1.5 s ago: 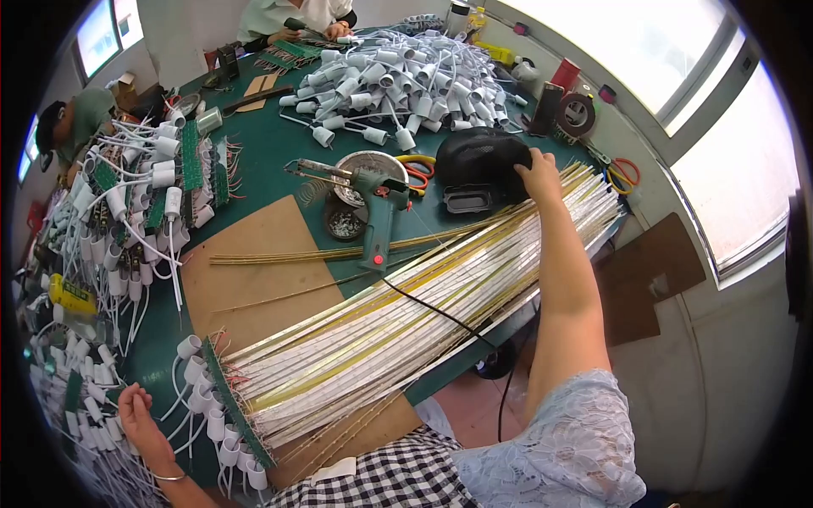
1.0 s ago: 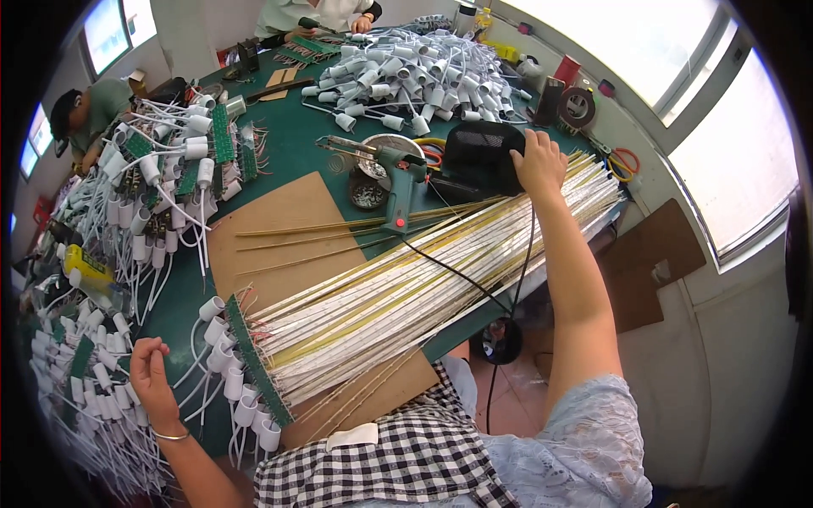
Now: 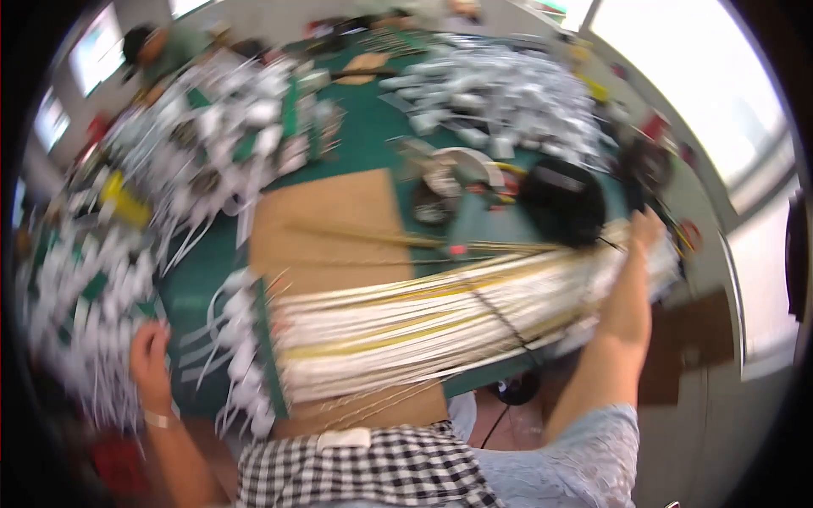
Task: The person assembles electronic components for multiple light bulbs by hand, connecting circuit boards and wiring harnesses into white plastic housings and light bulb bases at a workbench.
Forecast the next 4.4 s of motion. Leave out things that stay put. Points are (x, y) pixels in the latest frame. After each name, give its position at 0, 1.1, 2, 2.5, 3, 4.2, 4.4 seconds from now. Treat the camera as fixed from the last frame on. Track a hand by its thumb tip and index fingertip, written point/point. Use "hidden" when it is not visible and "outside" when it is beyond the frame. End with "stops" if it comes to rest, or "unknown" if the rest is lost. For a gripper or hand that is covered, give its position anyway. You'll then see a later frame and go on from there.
green circuit board strip with white sockets: (263, 349) (263, 349) (261, 374) (260, 396) (245, 429) (233, 431) (235, 406)
left hand: (158, 334)/(161, 327) (253, 284)/(250, 256) (234, 360)/(219, 327) (221, 386)/(208, 360) (210, 420)/(199, 418) (197, 422)/(186, 422) (200, 405)/(184, 388)
right hand: (639, 212)/(644, 205) (424, 264)/(417, 225) (252, 401)/(251, 347) (261, 424)/(270, 398) (267, 454)/(274, 447) (291, 490)/(263, 464) (266, 451)/(243, 410)

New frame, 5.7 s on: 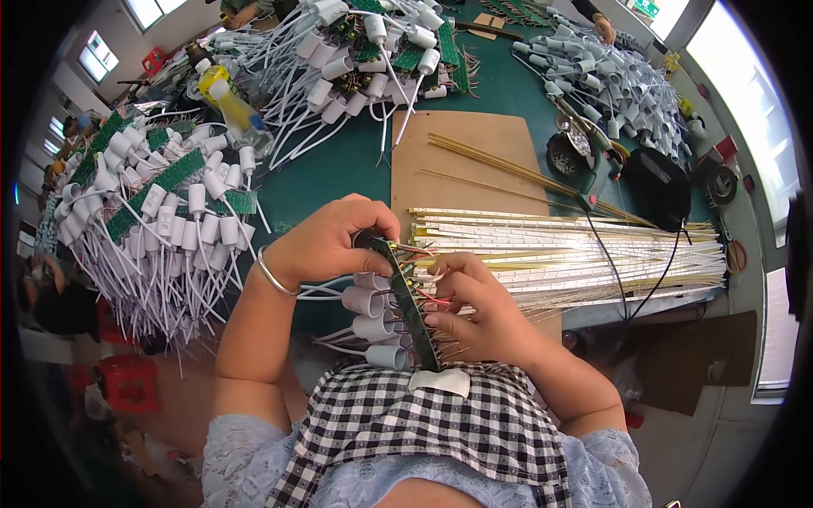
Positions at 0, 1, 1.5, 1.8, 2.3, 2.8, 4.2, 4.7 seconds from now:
green circuit board strip with white sockets: (404, 305) (415, 300) (393, 300) (373, 314) (372, 319) (386, 302) (382, 316) (371, 321)
left hand: (389, 276)/(389, 243) (407, 268)/(415, 235) (375, 271)/(380, 244) (348, 289)/(343, 275) (343, 291)/(337, 281) (355, 267)/(360, 244) (336, 286)/(337, 267) (322, 280)/(322, 263)
right hand: (429, 321)/(439, 292) (440, 339)/(446, 309) (438, 362)/(423, 322) (439, 358)/(426, 344) (442, 360)/(434, 349) (448, 347)/(452, 340) (497, 334)/(488, 325) (445, 372)/(434, 359)

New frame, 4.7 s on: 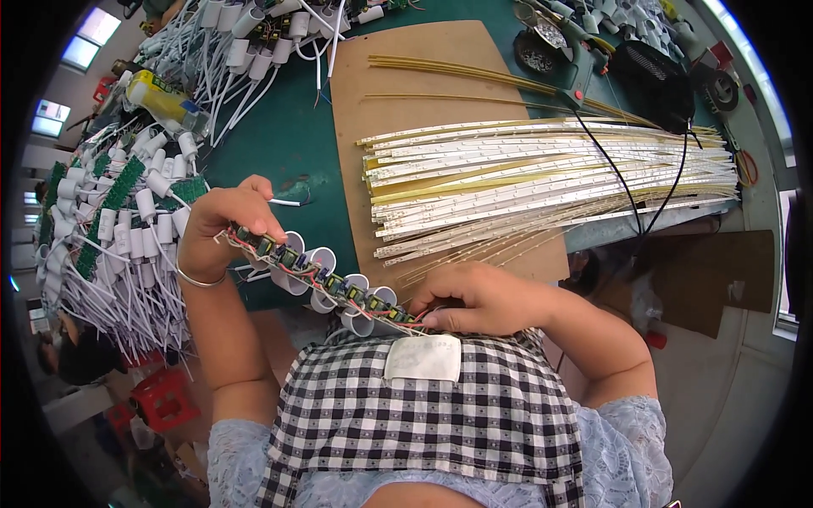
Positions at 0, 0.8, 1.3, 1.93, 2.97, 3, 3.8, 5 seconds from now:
green circuit board strip with white sockets: (324, 282) (282, 202) (342, 178) (384, 171) (255, 94) (260, 92) (295, 124) (328, 124)
left hand: (255, 250)/(251, 230) (223, 146)/(230, 128) (303, 155)/(322, 132) (349, 150)/(348, 127) (272, 65)/(287, 44) (271, 56)/(287, 38) (297, 86)/(316, 84) (329, 85)/(323, 96)
right hand: (430, 325)/(416, 310) (465, 266)/(410, 182) (411, 169)/(421, 161) (416, 152)/(432, 148) (290, 61)/(289, 57) (290, 54)/(292, 51) (306, 100)/(307, 91) (325, 97)/(338, 100)

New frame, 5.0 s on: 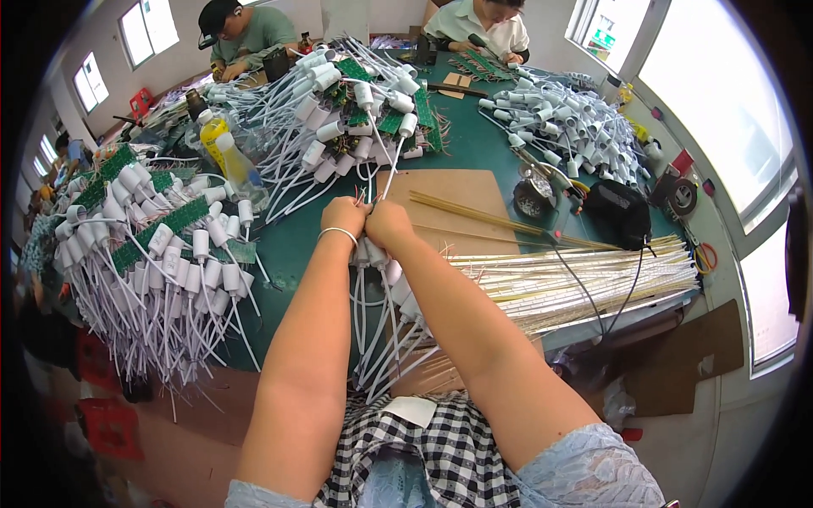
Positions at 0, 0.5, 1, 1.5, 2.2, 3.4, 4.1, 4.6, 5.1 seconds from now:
green circuit board strip with white sockets: (368, 239) (356, 233) (369, 235) (341, 227) (321, 170) (373, 191) stops
short green circuit board section with four white sockets: (406, 290) (406, 290) (406, 290) (406, 290) hidden (443, 289) (377, 303) (375, 288) (368, 273)
left hand: (370, 206)/(361, 213) (356, 200)/(356, 207) (366, 206)/(354, 216) (291, 173)/(328, 168) (316, 208)/(278, 157) (427, 271)/(421, 259) (348, 276)/(357, 246) (373, 266)/(381, 239) (367, 251)/(365, 245)
right hand: (367, 216)/(374, 220) (352, 216)/(351, 218) (367, 218)/(374, 214) (317, 215)/(325, 203) (353, 135)/(354, 144) (471, 305)/(479, 302) (468, 281)/(470, 267) (396, 274)/(384, 255) (378, 250)/(378, 251)

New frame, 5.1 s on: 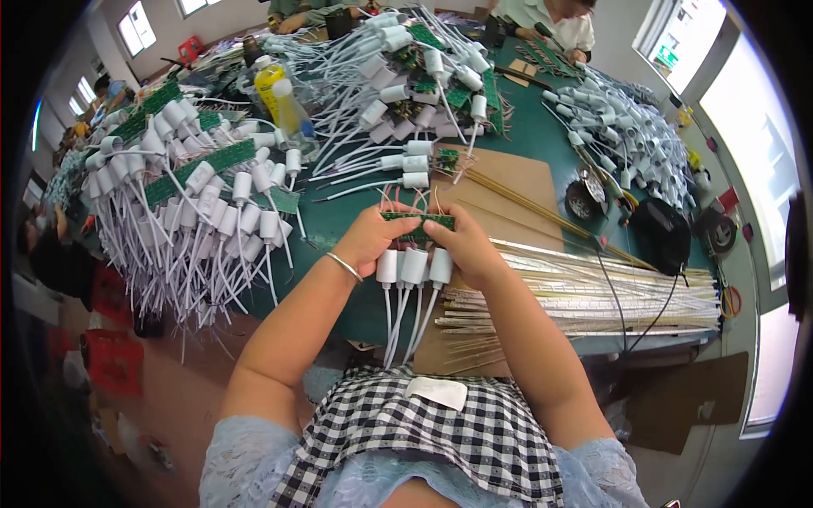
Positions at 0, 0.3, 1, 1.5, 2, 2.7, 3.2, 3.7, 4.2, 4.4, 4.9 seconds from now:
short green circuit board section with four white sockets: (417, 241) (407, 239) (408, 233) (400, 247) (392, 240) (393, 212) (426, 167) (405, 140) stops
single white socket with small circuit board: hidden hidden hidden hidden hidden hidden (455, 180) (438, 63) (459, 72) stops
green circuit board strip with white sockets: (426, 38) (426, 38) (426, 38) (426, 38) (426, 38) (426, 38) (426, 38) (426, 38) (426, 38) (435, 36) outside
left hand: (415, 219)/(413, 212) (410, 217)/(407, 214) (406, 206)/(412, 205) (385, 196)/(408, 189) (384, 192)/(398, 192) (413, 171)/(400, 146) (437, 162)/(440, 131) (395, 98)/(376, 69) (420, 173)/(423, 137) (431, 175)/(434, 139) (318, 94)/(312, 82)
right hand: (426, 219)/(425, 221) (413, 222)/(422, 218) (408, 217)/(410, 210) (391, 234)/(389, 219) (378, 216)/(379, 215) (381, 182)/(376, 186) (464, 137)/(477, 129) outside (449, 33)/(461, 44) (431, 40)/(454, 46) outside

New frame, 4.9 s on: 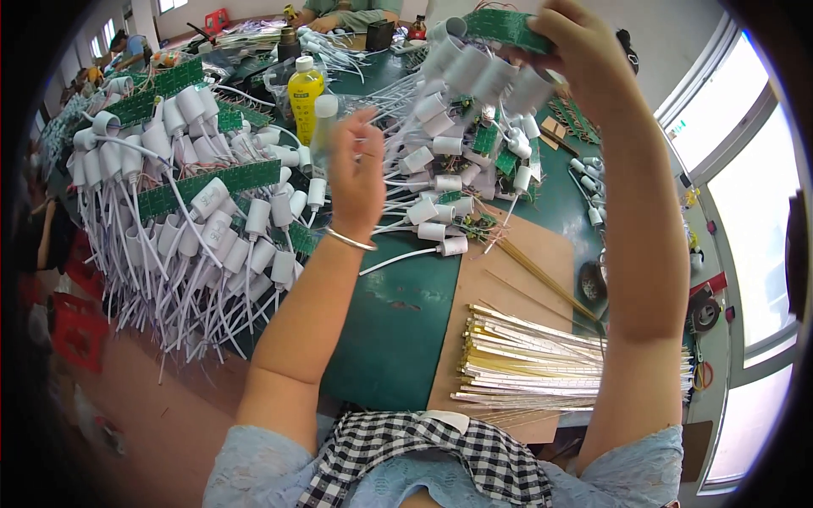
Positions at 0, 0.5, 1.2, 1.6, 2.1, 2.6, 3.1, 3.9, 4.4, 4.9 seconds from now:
green circuit board strip with white sockets: (502, 44) (553, 316) (531, 331) (483, 296) (480, 303) (473, 311) (482, 317) (466, 332) (473, 297) (472, 314)
left hand: (379, 133)/(371, 113) (449, 300)/(444, 262) (482, 364)/(526, 369) (467, 304)/(477, 279) (456, 294)/(470, 297) (451, 298)/(459, 309) (443, 310)/(446, 320) (453, 317)/(457, 319) (436, 289)/(440, 298) (434, 313)/(438, 318)
right hand: (535, 21)/(534, 29) (662, 288)/(656, 280) (549, 347)/(578, 269) (491, 333)/(503, 290) (509, 355)/(514, 346) (492, 347)/(503, 328) (501, 361)/(506, 355) (498, 360)/(492, 349) (487, 417)/(488, 410) (482, 450)/(488, 454)

